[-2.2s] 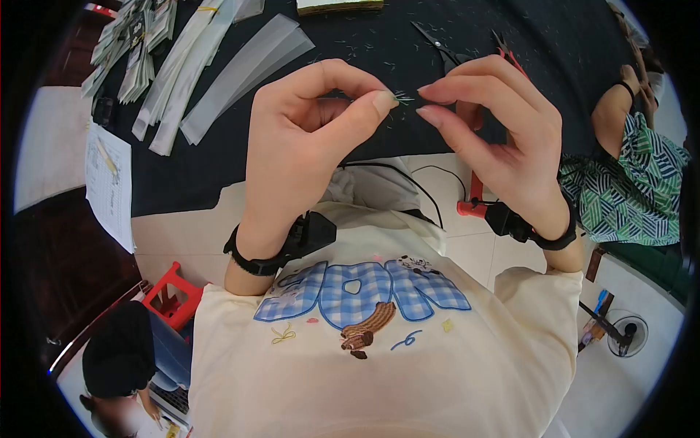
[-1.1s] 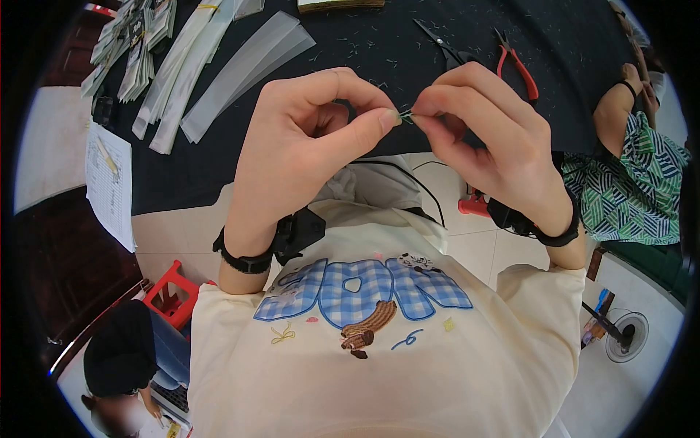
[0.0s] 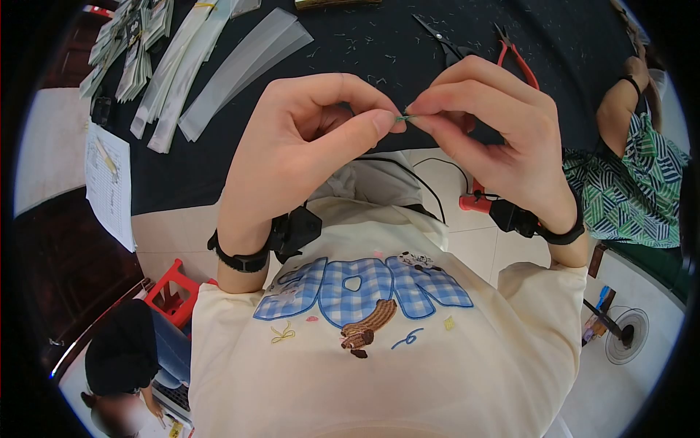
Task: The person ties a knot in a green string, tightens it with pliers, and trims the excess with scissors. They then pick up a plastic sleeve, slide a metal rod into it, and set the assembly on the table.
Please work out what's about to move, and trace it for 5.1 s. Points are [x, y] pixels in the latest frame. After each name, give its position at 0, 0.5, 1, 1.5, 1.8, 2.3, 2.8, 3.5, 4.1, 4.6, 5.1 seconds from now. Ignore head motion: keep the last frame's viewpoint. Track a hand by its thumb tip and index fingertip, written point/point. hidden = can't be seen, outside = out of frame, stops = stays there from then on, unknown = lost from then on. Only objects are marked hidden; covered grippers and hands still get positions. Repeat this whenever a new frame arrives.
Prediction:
thin green string: [401, 117] [391, 110] [399, 115] [395, 109] [396, 107] [394, 103] [396, 100] [389, 102] [410, 132] [398, 123] [384, 110]
left hand: [387, 124]/[391, 121] [372, 116]/[374, 117] [375, 124]/[377, 126] [376, 117]/[379, 116] [380, 116]/[380, 116] [374, 110]/[370, 111] [384, 102]/[381, 103] [378, 102]/[379, 107] [397, 136]/[394, 137] [377, 97]/[390, 107] [222, 48]/[269, 5]
right hand: [429, 119]/[423, 107] [417, 117]/[410, 103] [424, 123]/[418, 112] [419, 120]/[415, 101] [422, 114]/[415, 107] [430, 109]/[423, 104] [429, 114]/[423, 99] [417, 108]/[406, 94] [434, 139]/[424, 128] [434, 131]/[423, 122] [440, 114]/[436, 107]

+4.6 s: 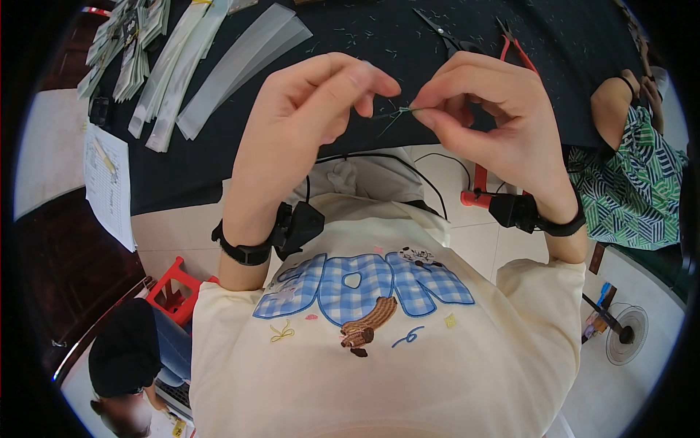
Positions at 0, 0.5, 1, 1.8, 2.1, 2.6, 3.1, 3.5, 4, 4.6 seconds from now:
thin green string: [397, 112] [382, 98] [373, 110] [407, 115] [401, 112] [399, 110] [398, 106] [391, 90] stops
left hand: [375, 85]/[388, 96] [219, 38]/outside [270, 32]/[319, 1] [395, 120]/[394, 120] [393, 114]/[392, 118] [390, 113]/[389, 116] [387, 108]/[387, 112] [378, 91]/[382, 94] stops
right hand: [433, 121]/[423, 110] [439, 103]/[435, 96] [433, 112]/[428, 105] [436, 118]/[430, 113] [430, 115]/[426, 110] [427, 115]/[420, 107] [425, 112]/[413, 103] [416, 105]/[403, 86] [410, 109]/[407, 88] [407, 109]/[409, 88]

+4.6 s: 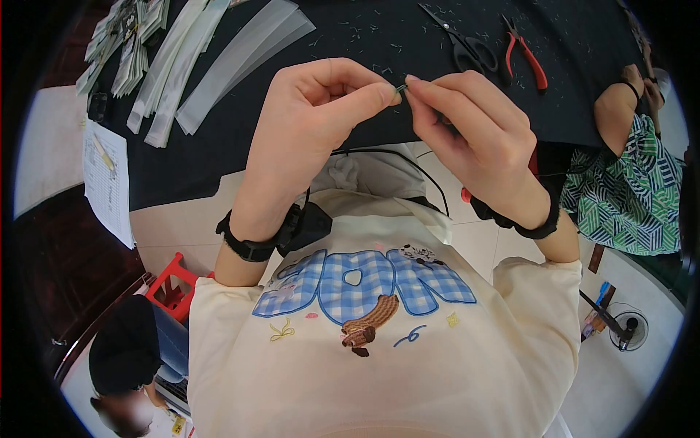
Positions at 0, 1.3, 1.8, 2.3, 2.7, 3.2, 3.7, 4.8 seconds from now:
thin green string: [399, 89] [394, 88] [397, 58] [408, 45] [412, 43] [412, 45] [397, 42] [392, 35]
red-handled pliers: [517, 48] [517, 48] [517, 48] [522, 45] [528, 43] [482, 98] [480, 66] [455, 90]
left hand: [386, 94]/[394, 96] [389, 89]/[386, 93] [389, 65]/[388, 70] [391, 61]/[396, 58] [401, 56]/[401, 53] [401, 44]/[406, 55] [387, 41]/[393, 49] [388, 36]/[389, 41]
right hand: [418, 109]/[421, 88] [410, 102]/[411, 87] [494, 63]/[495, 47] [512, 54]/[527, 56] [526, 50]/[534, 59] [478, 123]/[495, 111] [514, 75]/[474, 59] [450, 91]/[443, 83]

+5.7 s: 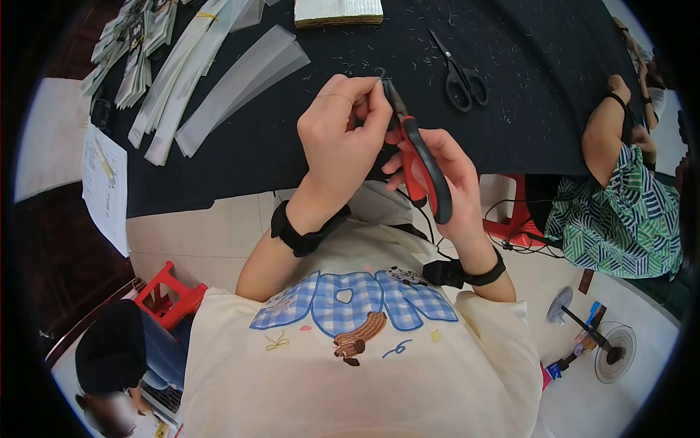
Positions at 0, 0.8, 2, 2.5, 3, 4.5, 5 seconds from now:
red-handled pliers: [416, 148] [407, 148] [414, 153] [416, 157] hidden [421, 133] [402, 136]
left hand: [374, 92]/[376, 84] [371, 96]/[373, 86] [376, 98]/[380, 94] [379, 102]/[381, 101] [378, 102]/[379, 101] [363, 82]/[366, 92] [364, 81]/[365, 88]
right hand: [418, 165]/[403, 135] [427, 147]/[402, 137] [409, 159]/[413, 153] [414, 165]/[422, 162] unknown

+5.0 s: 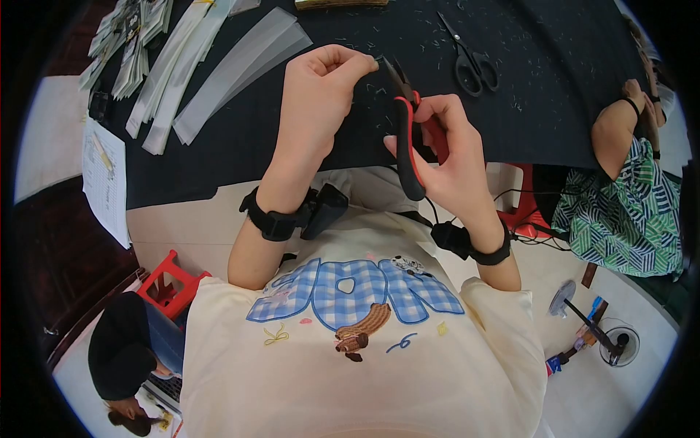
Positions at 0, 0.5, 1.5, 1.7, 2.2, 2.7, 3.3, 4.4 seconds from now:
thin green string: [377, 59] [378, 65] [360, 49] [358, 48] [357, 46] [364, 48] stops
red-handled pliers: [413, 118] [402, 117] [417, 82] [411, 80] [425, 81] [428, 93] [424, 102] [413, 109]
left hand: [372, 60]/[373, 69] [372, 68]/[373, 74] [357, 53]/[357, 57] [354, 51]/[356, 57] [351, 53]/[353, 58] [357, 51]/[362, 54] [362, 60]/[362, 58] [365, 57]/[365, 55]
right hand: [390, 143]/[419, 118] [413, 134]/[418, 117] [440, 97]/[434, 88] [416, 107]/[419, 95] [420, 105]/[433, 92] [435, 96]/[422, 104] [438, 113]/[409, 107] [451, 109]/[415, 130]

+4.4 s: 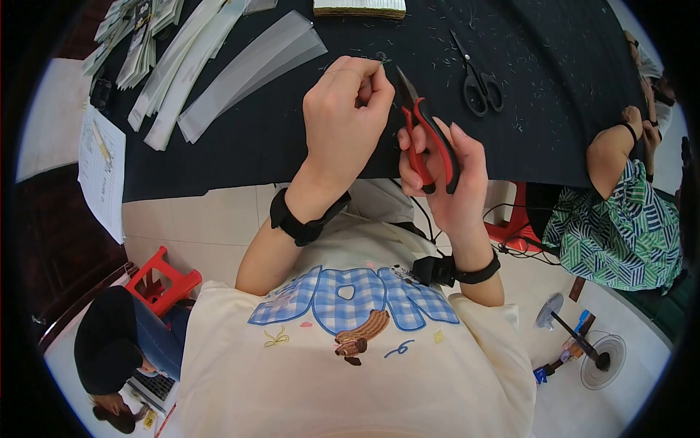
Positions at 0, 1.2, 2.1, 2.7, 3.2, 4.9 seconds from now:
thin green string: [383, 59] [385, 62] [389, 62] [389, 64] [393, 65] [400, 73]
red-handled pliers: [421, 126] [425, 130] [420, 128] [417, 129] [419, 134] [425, 141]
left hand: [378, 71]/[379, 69] [383, 73]/[381, 71] [384, 76]/[385, 73] [384, 77]/[385, 73] [385, 82]/[387, 78] [391, 87]/[393, 88]
right hand: [458, 129]/[422, 147] [456, 152]/[420, 153] [455, 147]/[415, 147] [454, 127]/[412, 153] [437, 137]/[418, 160] [428, 153]/[419, 178]

